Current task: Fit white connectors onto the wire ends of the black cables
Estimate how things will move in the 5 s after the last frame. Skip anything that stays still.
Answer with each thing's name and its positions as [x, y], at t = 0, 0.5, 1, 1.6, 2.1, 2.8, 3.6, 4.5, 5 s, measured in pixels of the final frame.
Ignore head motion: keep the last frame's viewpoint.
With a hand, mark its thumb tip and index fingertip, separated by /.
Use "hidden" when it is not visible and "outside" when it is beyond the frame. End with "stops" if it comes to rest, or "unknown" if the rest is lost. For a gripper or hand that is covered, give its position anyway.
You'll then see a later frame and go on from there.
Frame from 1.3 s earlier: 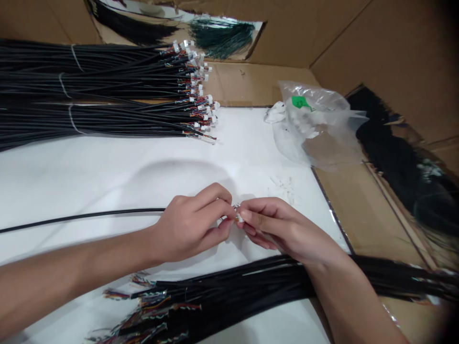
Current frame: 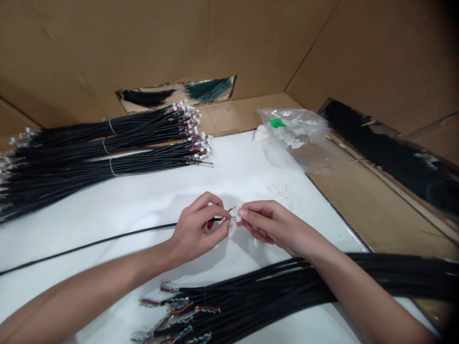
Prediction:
single black cable: [111, 238] [127, 239] [138, 232] [145, 227] [145, 226] [144, 227] [140, 230] [136, 232] [137, 232]
left hand: [227, 220]/[232, 221] [226, 219]/[234, 222] [226, 222]/[233, 224] [227, 219]/[232, 221] [228, 220]/[232, 223] [229, 219]/[231, 223] [226, 220]/[228, 220] [218, 213]/[226, 215] [228, 218]/[231, 218]
right hand: [234, 212]/[243, 229] [241, 218]/[241, 233] [237, 220]/[243, 235] [234, 217]/[239, 234] [234, 216]/[241, 233] [238, 216]/[251, 232] [237, 211]/[248, 230] [238, 215]/[233, 219] [237, 214]/[232, 220]

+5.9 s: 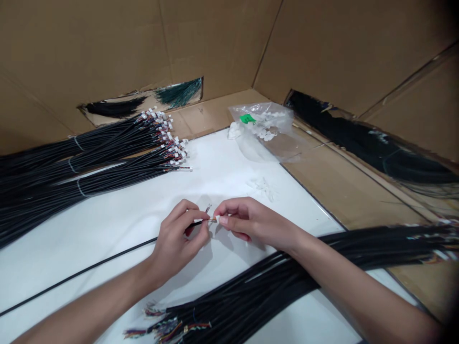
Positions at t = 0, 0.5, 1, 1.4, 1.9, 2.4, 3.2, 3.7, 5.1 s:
left hand: [205, 220]/[211, 219] [205, 221]/[213, 218] [204, 223]/[209, 209] [204, 221]/[206, 210] [205, 221]/[205, 210] [203, 216]/[207, 213] [203, 213]/[204, 221] stops

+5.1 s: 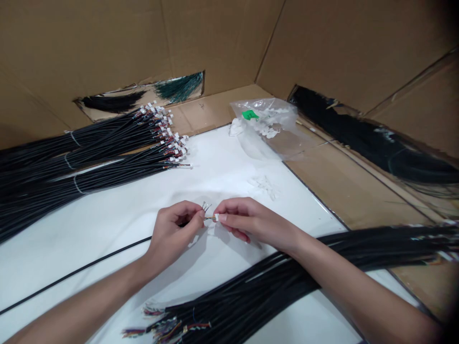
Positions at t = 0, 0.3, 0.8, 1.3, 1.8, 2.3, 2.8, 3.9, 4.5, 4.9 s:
right hand: [214, 218]/[215, 225] [214, 217]/[216, 225] [215, 218]/[216, 226] [212, 217]/[215, 224] [216, 216]/[212, 212] [214, 212]/[216, 218] [216, 212]/[217, 217] [217, 212]/[219, 216] [216, 217]/[216, 223] [216, 218]/[218, 225]

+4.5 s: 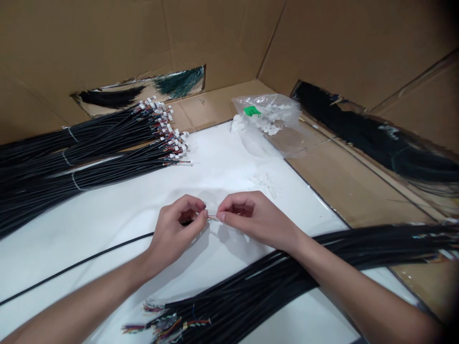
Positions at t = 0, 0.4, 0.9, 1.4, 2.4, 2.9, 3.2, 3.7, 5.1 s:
single black cable: [104, 251] [104, 251] [103, 251] [104, 251] [116, 245] [119, 243] [121, 243] [120, 245] [112, 249]
left hand: [206, 212]/[204, 212] [203, 210]/[201, 211] [201, 213]/[206, 211] [210, 216]/[213, 220] [207, 223]/[212, 223] [206, 224]/[212, 225] [210, 223]/[213, 225] [210, 219]/[210, 222] [208, 216]/[212, 219]

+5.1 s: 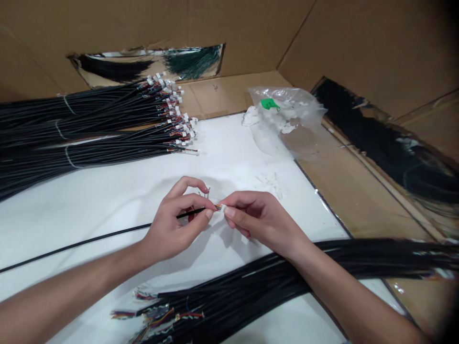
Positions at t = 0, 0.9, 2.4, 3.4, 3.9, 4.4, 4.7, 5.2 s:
single black cable: [106, 235] [95, 240] [92, 242] [95, 240] [95, 239] [94, 239] [97, 236] [98, 235]
left hand: [213, 210]/[217, 213] [211, 209]/[216, 213] [208, 210]/[213, 207] [213, 212]/[220, 207] [217, 214]/[217, 219] [213, 212]/[214, 202] [208, 209]/[207, 199] [211, 208]/[211, 199]
right hand: [219, 211]/[214, 213] [216, 218]/[213, 213] [217, 209]/[217, 203] [223, 202]/[229, 214] [220, 210]/[228, 218] [222, 206]/[229, 216] [223, 204]/[217, 197] [224, 208]/[213, 196]

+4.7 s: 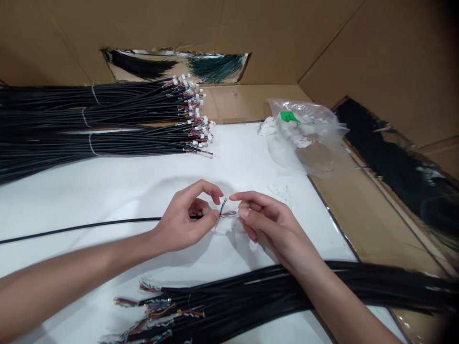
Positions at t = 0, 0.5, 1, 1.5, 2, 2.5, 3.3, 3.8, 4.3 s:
small white connector: [238, 213] [239, 216] [239, 217] [238, 218] stops
left hand: [219, 212]/[220, 202] [223, 210]/[223, 202] [222, 212]/[222, 201] [222, 212]/[222, 199] [223, 210]/[222, 200] [221, 209]/[221, 200] [222, 209]/[221, 201] [222, 211]/[225, 211] [222, 214]/[224, 212]
right hand: [236, 208]/[229, 201] [236, 212]/[225, 200] [237, 213]/[228, 201] stops

